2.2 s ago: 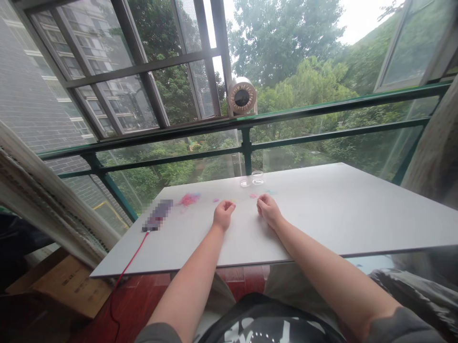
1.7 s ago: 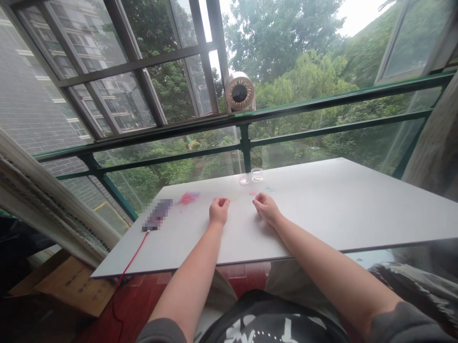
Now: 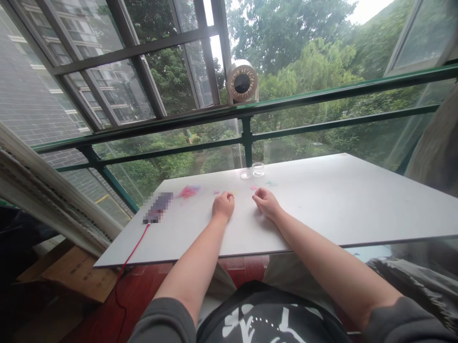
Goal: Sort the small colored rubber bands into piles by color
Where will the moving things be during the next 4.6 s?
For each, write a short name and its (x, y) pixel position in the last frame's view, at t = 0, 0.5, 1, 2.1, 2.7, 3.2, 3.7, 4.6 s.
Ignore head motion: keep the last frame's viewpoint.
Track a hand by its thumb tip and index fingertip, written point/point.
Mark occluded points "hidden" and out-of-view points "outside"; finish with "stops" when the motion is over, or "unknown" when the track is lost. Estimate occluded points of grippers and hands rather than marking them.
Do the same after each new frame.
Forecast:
left hand: (231, 199)/(234, 198) (226, 208)/(225, 203) (209, 217)/(209, 212) (194, 195)/(196, 195) (243, 196)/(242, 198) (244, 197)/(245, 199) (244, 200)/(246, 203) (230, 199)/(232, 200)
right hand: (253, 197)/(257, 199) (253, 198)/(256, 200) (251, 202)/(256, 204) (244, 210)/(249, 211) (243, 200)/(246, 200) (246, 198)/(247, 198) (246, 200)/(248, 201) (248, 206)/(249, 205)

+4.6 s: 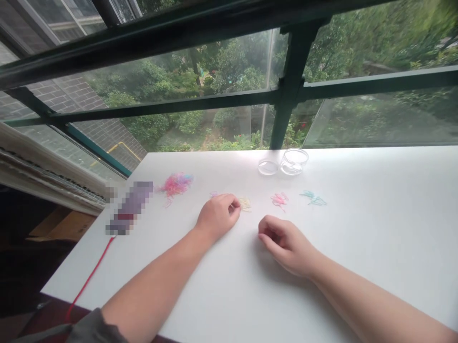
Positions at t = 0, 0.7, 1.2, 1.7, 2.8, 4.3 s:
pink rubber band: (258, 234) (254, 225) (257, 228) (250, 213) (252, 226) (252, 224)
left hand: (236, 209)/(238, 210) (246, 205)/(247, 194) (242, 207)/(244, 199) (249, 216)/(253, 213) (249, 230)/(248, 231) (247, 227)/(245, 227)
right hand: (264, 239)/(267, 242) (261, 229)/(264, 232) (261, 230)/(265, 234) (251, 216)/(254, 219) (257, 229)/(258, 232) (257, 226)/(259, 227)

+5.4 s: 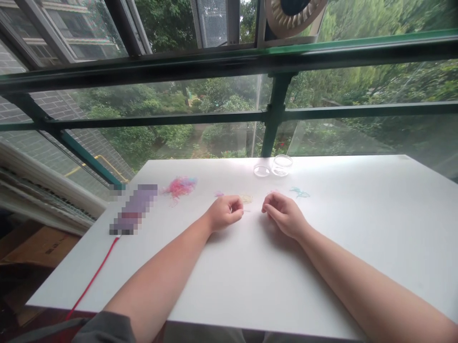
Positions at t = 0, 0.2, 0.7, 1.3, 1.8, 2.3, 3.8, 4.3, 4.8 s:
left hand: (241, 213)/(239, 214) (242, 211)/(239, 213) (243, 211)/(242, 213) (236, 207)/(236, 209) (210, 194)/(210, 195) (213, 196)/(214, 195) (168, 206)/(170, 207) (239, 214)/(239, 212) (249, 213)/(247, 209)
right hand: (265, 206)/(266, 209) (263, 207)/(266, 210) (262, 208)/(265, 213) (261, 208)/(265, 213) (261, 209)/(264, 213) (261, 209)/(265, 214) (259, 209)/(262, 214) (257, 211)/(260, 214) (258, 216)/(260, 217)

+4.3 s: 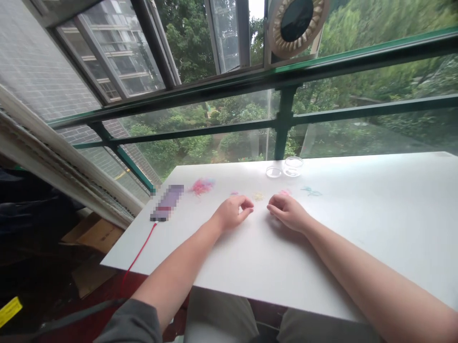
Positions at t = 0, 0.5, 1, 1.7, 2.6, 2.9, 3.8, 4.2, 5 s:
left hand: (251, 209)/(252, 208) (261, 209)/(259, 205) (264, 213)/(263, 212) (264, 212)/(263, 213) stops
right hand: (268, 207)/(272, 211) (269, 212)/(272, 213) (269, 218)/(271, 217) (270, 215)/(272, 218) (270, 212)/(271, 215) (270, 212)/(271, 214) (271, 213)/(271, 215) (271, 211)/(272, 215) (267, 215)/(270, 217)

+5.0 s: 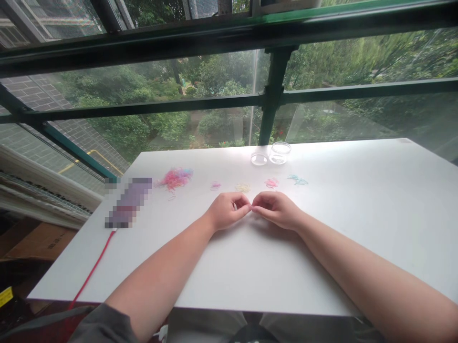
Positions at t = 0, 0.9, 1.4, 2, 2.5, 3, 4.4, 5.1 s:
left hand: (251, 209)/(249, 210) (250, 210)/(247, 212) (251, 209)/(250, 211) (251, 210)/(248, 213) (237, 201)/(235, 205) (244, 208)/(243, 210) (248, 214)/(243, 214) (250, 212)/(249, 214)
right hand: (254, 210)/(256, 212) (257, 208)/(259, 210) (256, 209)/(259, 212) (260, 205)/(266, 206) (261, 199)/(268, 202) (256, 209)/(254, 205) (260, 212)/(264, 213) (258, 213)/(261, 213)

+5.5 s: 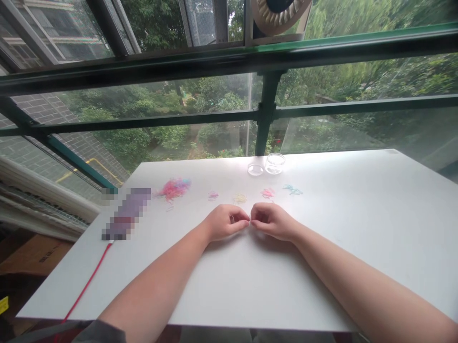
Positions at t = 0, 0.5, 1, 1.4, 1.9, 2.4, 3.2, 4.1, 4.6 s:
pinkish-purple rubber band: (250, 222) (250, 221) (249, 224) (249, 225) (250, 223) (250, 222) (249, 222) (227, 203) (213, 195)
left hand: (247, 224)/(249, 224) (248, 222)/(251, 218) (245, 226)/(246, 228) (243, 228)/(243, 229) (246, 226)/(245, 227) (247, 225)/(247, 226) (247, 224)/(246, 226) (226, 203)/(226, 206) (211, 195)/(212, 196)

